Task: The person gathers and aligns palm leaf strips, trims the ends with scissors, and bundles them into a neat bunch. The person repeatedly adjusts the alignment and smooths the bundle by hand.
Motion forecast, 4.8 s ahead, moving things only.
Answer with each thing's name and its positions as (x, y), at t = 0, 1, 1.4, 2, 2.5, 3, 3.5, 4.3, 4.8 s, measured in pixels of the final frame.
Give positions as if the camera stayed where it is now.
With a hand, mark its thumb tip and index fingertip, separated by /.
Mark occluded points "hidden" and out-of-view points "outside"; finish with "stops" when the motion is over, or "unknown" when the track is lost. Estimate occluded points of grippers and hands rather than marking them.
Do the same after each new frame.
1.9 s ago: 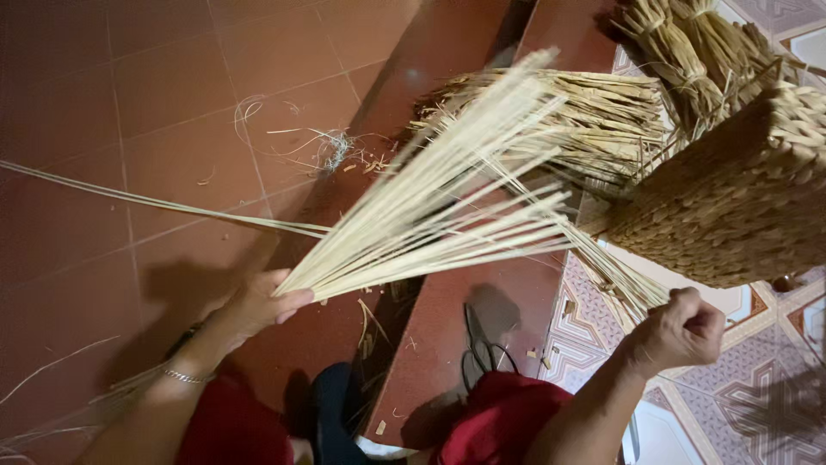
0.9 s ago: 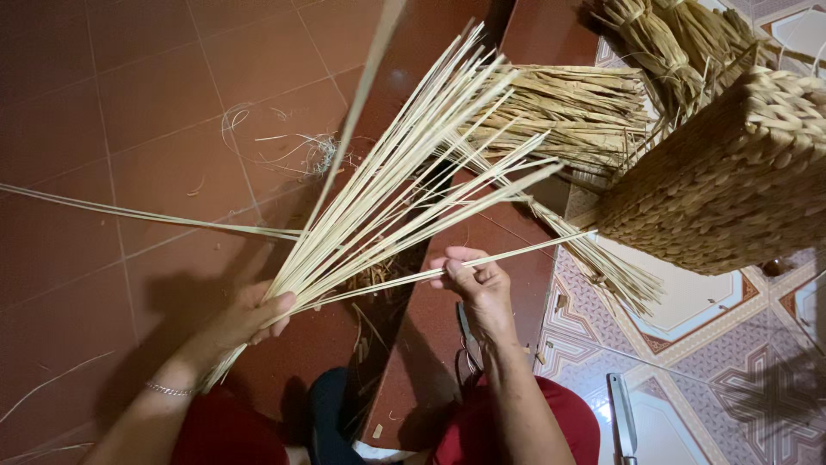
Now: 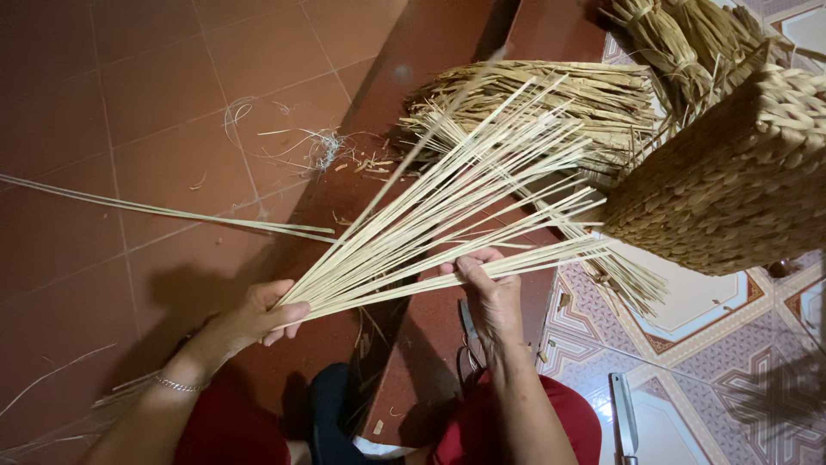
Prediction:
bundle of long pale palm strips: (364, 261) (373, 255) (404, 286) (399, 285) (393, 285) (390, 284) (390, 282) (376, 274) (372, 280)
left hand: (309, 307)/(310, 315) (318, 291)/(329, 309) (359, 314)/(355, 329) (348, 294)/(361, 303) (339, 293)/(348, 310) (342, 300)/(348, 314) (346, 310)/(347, 320) (320, 309)/(309, 321) (319, 311)/(305, 325)
right hand: (465, 261)/(466, 259) (482, 253)/(477, 248) (416, 286)/(417, 271) (417, 282)/(418, 260) (408, 283)/(412, 270) (403, 284)/(411, 267) (401, 287)/(409, 263) (528, 260)/(529, 252) (513, 259)/(517, 255)

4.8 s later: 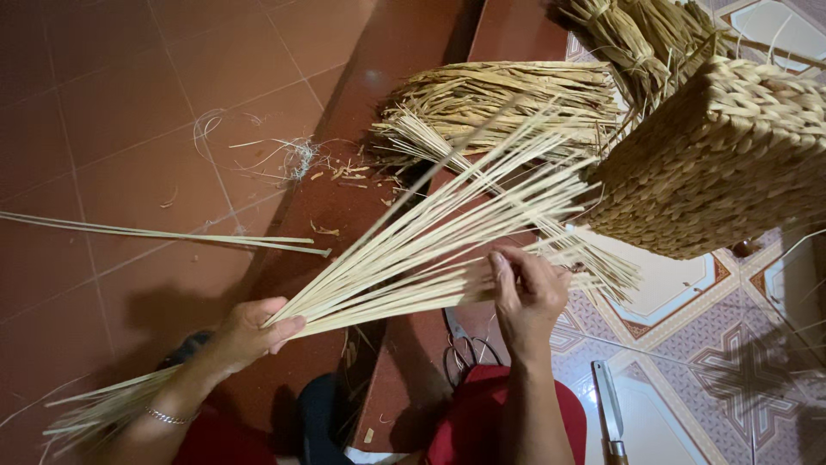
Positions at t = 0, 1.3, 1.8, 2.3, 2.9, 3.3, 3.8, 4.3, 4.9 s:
bundle of long pale palm strips: (355, 287) (188, 257) (251, 280) (282, 292) (287, 300) (267, 290) (214, 280) (201, 272) (177, 251)
single thin palm strip: hidden hidden hidden hidden hidden (513, 234) (500, 242) (448, 248) (404, 250)
left hand: (303, 322)/(290, 337) (170, 309)/(166, 304) (212, 321)/(216, 323) (240, 331)/(246, 329) (252, 333)/(253, 338) (235, 328)/(237, 327) (187, 321)/(191, 330) (176, 318)/(182, 320) (160, 315)/(163, 300)
right hand: (492, 257)/(496, 252) (651, 317)/(648, 309) (661, 298)/(711, 321) (471, 248)/(473, 233) (444, 255)/(448, 258) (569, 231)/(567, 246) (616, 274)/(610, 275) (504, 253)/(469, 225) (416, 266)/(400, 246)

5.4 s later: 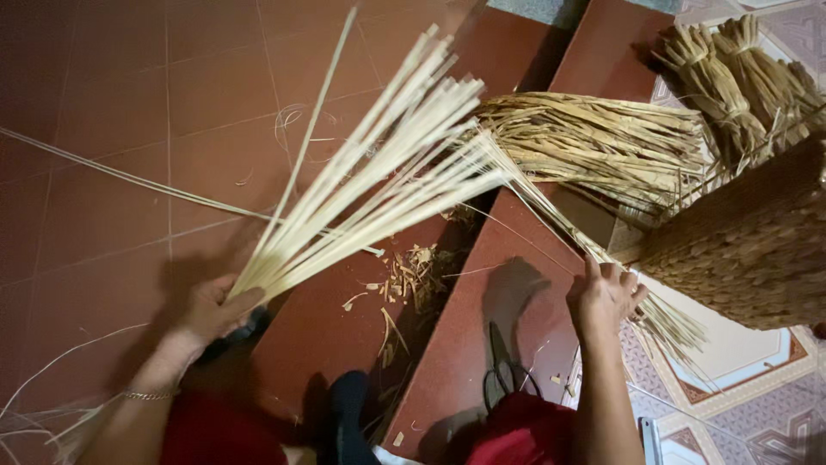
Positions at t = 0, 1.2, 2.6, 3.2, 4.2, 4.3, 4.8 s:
bundle of long pale palm strips: (290, 252) (350, 271) (336, 273) (305, 251) (363, 273) (362, 273) (368, 277)
single thin palm strip: hidden hidden (516, 256) (535, 279) hidden hidden hidden
left hand: (260, 292)/(261, 291) (306, 309)/(305, 305) (307, 300)/(305, 303) (270, 292)/(270, 296) (313, 309)/(312, 307) (316, 310)/(314, 308) (323, 312)/(320, 313)
right hand: (580, 271)/(580, 257) (452, 276)/(455, 258) (571, 258)/(572, 258) (665, 327)/(663, 325) (459, 263)/(457, 257) (460, 266)/(460, 261) (469, 276)/(468, 267)

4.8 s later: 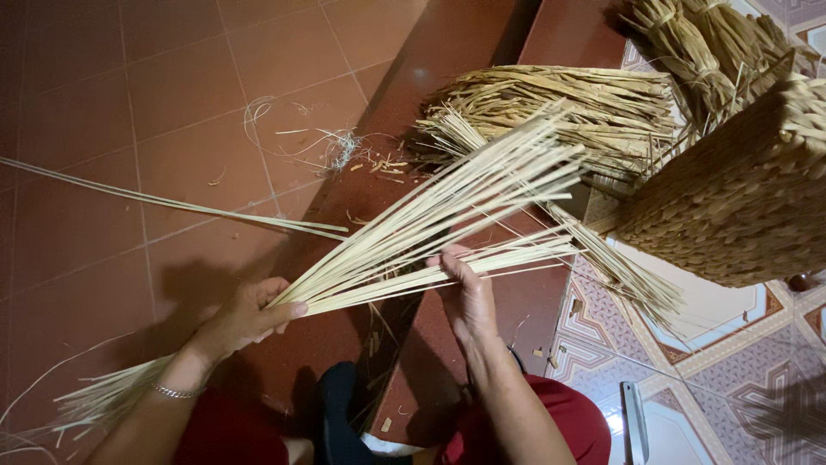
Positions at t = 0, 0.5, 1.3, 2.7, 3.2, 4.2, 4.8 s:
bundle of long pale palm strips: (346, 269) (344, 266) (353, 253) (373, 266) (370, 260) (367, 253) (370, 261)
left hand: (303, 307)/(301, 309) (300, 301)/(297, 314) (300, 302)/(299, 310) (326, 313)/(323, 312) (323, 302)/(323, 311) (317, 295)/(320, 309) (321, 303)/(317, 313)
right hand: (448, 258)/(446, 250) (453, 259)/(449, 244) (454, 263)/(459, 242) (453, 272)/(449, 267) (457, 273)/(456, 257) (454, 274)/(452, 260) (453, 270)/(455, 252)

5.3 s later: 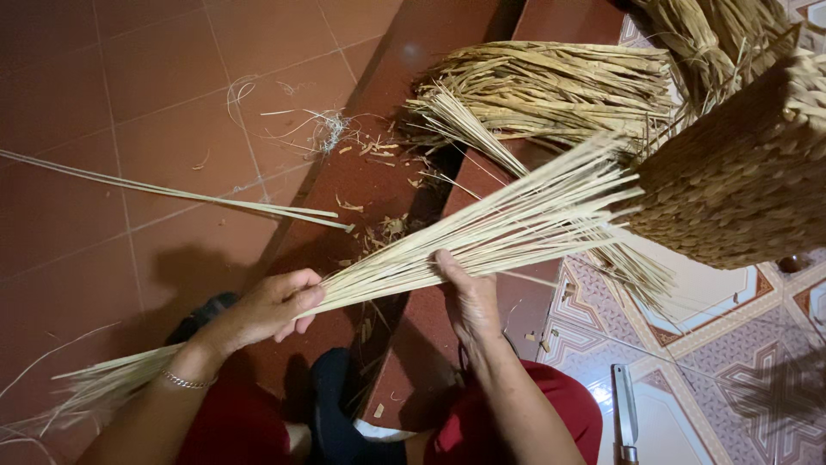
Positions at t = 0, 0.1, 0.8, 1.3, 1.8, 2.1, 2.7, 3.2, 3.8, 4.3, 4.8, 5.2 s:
bundle of long pale palm strips: (381, 274) (381, 273) (374, 269) (374, 280) (375, 288) (378, 285) (384, 285) (386, 281) (372, 259) (365, 259) (379, 259) (367, 224)
left hand: (322, 291)/(323, 305) (319, 284)/(322, 307) (314, 273)/(316, 301) (329, 286)/(323, 304) (323, 274)/(326, 297) (343, 302)/(334, 297) (334, 278)/(319, 306) (334, 275)/(321, 303) (331, 270)/(326, 265) (329, 270)/(322, 259) (341, 271)/(327, 284) (331, 252)/(327, 270)
right hand: (443, 255)/(450, 238) (445, 257)/(456, 236) (448, 254)/(452, 240) (447, 253)/(451, 242) (452, 261)/(451, 252) (457, 266)/(454, 252) (487, 255)/(456, 268) (468, 262)/(455, 240) (457, 252)/(453, 262) (463, 255)/(456, 260) (390, 302)/(387, 302) (404, 320)/(406, 313)

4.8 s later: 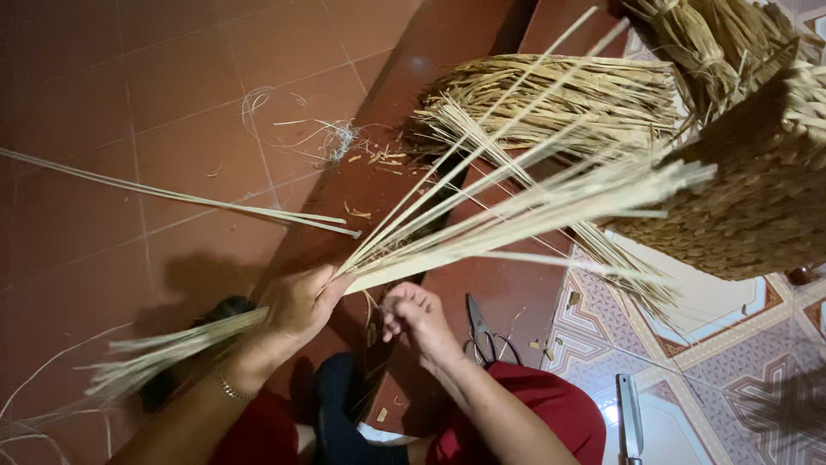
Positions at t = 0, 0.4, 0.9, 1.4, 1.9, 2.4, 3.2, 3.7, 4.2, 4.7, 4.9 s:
bundle of long pale palm strips: (385, 265) (374, 230) (382, 258) (385, 260) (378, 252) (383, 255) (389, 263) (393, 264) (426, 283) (444, 287) (456, 274)
left hand: (348, 276)/(333, 288) (338, 257)/(334, 275) (352, 280)/(342, 287) (341, 267)/(344, 280) (331, 258)/(338, 273) (339, 261)/(337, 279) (341, 266)/(340, 284) (347, 267)/(343, 282) (384, 290)/(388, 300) (402, 319)/(404, 301) (354, 335)/(369, 290)
right hand: (395, 308)/(392, 307) (409, 327)/(411, 320) (428, 272)/(427, 258) (430, 265)/(421, 261) (429, 270)/(421, 262) (437, 267)/(428, 264) (432, 268)/(424, 256) (436, 266)/(431, 263) (442, 273)/(434, 232) (472, 251)/(459, 257) (516, 234)/(506, 243)

